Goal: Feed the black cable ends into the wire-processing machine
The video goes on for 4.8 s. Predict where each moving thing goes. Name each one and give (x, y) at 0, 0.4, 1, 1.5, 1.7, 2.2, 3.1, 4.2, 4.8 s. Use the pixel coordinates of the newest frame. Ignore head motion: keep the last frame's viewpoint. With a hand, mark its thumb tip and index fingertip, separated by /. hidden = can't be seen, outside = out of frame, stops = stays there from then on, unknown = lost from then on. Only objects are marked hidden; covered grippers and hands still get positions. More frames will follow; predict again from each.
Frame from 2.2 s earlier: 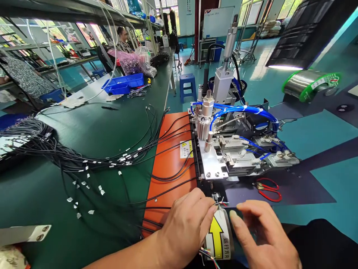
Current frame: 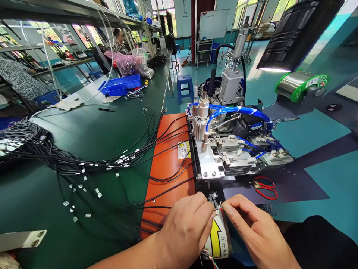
black cable with stripped wire ends: (216, 209) (213, 200) (212, 195) stops
bunch of black cables with stripped ends: (206, 255) (199, 251) (195, 247) stops
left hand: (213, 213)/(213, 221) (208, 207)/(214, 205) (205, 202)/(212, 198) stops
right hand: (226, 209)/(223, 216) (222, 197)/(218, 203) (219, 190)/(217, 197) (219, 190)/(217, 196) (219, 190)/(218, 197) (219, 191)/(218, 197) (218, 189)/(218, 198) (221, 196)/(221, 202) (220, 195)/(220, 204)

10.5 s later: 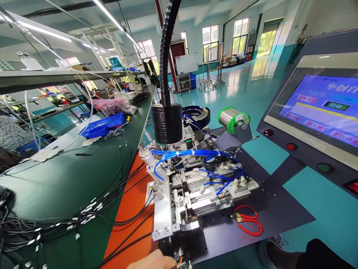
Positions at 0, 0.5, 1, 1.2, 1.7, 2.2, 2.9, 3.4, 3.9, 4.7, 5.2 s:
black cable with stripped wire ends: hidden (171, 257) (171, 261) outside (164, 264) (164, 265) (167, 268) outside outside outside (172, 265)

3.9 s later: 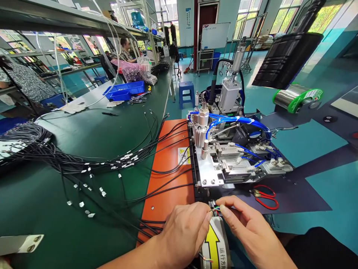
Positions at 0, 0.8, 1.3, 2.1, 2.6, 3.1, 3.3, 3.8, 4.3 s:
black cable with stripped wire ends: (213, 210) (213, 211) (212, 207) (210, 204) stops
bunch of black cables with stripped ends: (150, 229) (149, 229) (147, 227) (188, 255) (187, 255) (187, 256) (187, 257) (187, 259) (187, 261)
left hand: (210, 216)/(210, 222) (209, 217)/(210, 222) (204, 213)/(209, 213) (200, 209)/(207, 206) (200, 209)/(206, 208) (200, 208)/(205, 209) (200, 209)/(205, 208) (200, 210)/(205, 211) (199, 212)/(203, 214)
right hand: (221, 207)/(216, 207) (218, 205)/(218, 218) (222, 201)/(220, 213) (218, 199)/(217, 207) (219, 200)/(217, 208) (218, 199)/(216, 210) (218, 198)/(217, 210) (218, 198)/(217, 209) (216, 207)/(216, 217)

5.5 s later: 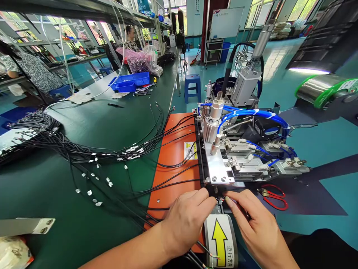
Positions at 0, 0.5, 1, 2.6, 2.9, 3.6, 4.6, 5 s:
black cable with stripped wire ends: (218, 199) (218, 199) (216, 199) (172, 195) stops
bunch of black cables with stripped ends: (196, 256) (195, 255) (194, 255) hidden hidden (161, 226) stops
few black cables with metal connectors: hidden hidden (178, 127) (186, 118) (181, 122) (160, 139) (164, 148) (164, 148)
left hand: (213, 208)/(212, 212) (210, 206)/(213, 206) (205, 207)/(206, 212) (190, 116)/(187, 112) unknown
right hand: (230, 202)/(224, 199) (228, 198)/(224, 203) (226, 197)/(226, 206) unknown

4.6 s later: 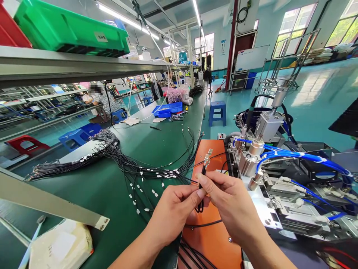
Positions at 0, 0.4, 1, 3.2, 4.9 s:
bunch of black cables with stripped ends: (193, 258) (193, 258) (193, 258) hidden (212, 247)
few black cables with metal connectors: (203, 173) (203, 173) (202, 173) (197, 154) (197, 154)
bundle of black cables with white tags: (134, 170) (134, 170) (134, 170) hidden (165, 167)

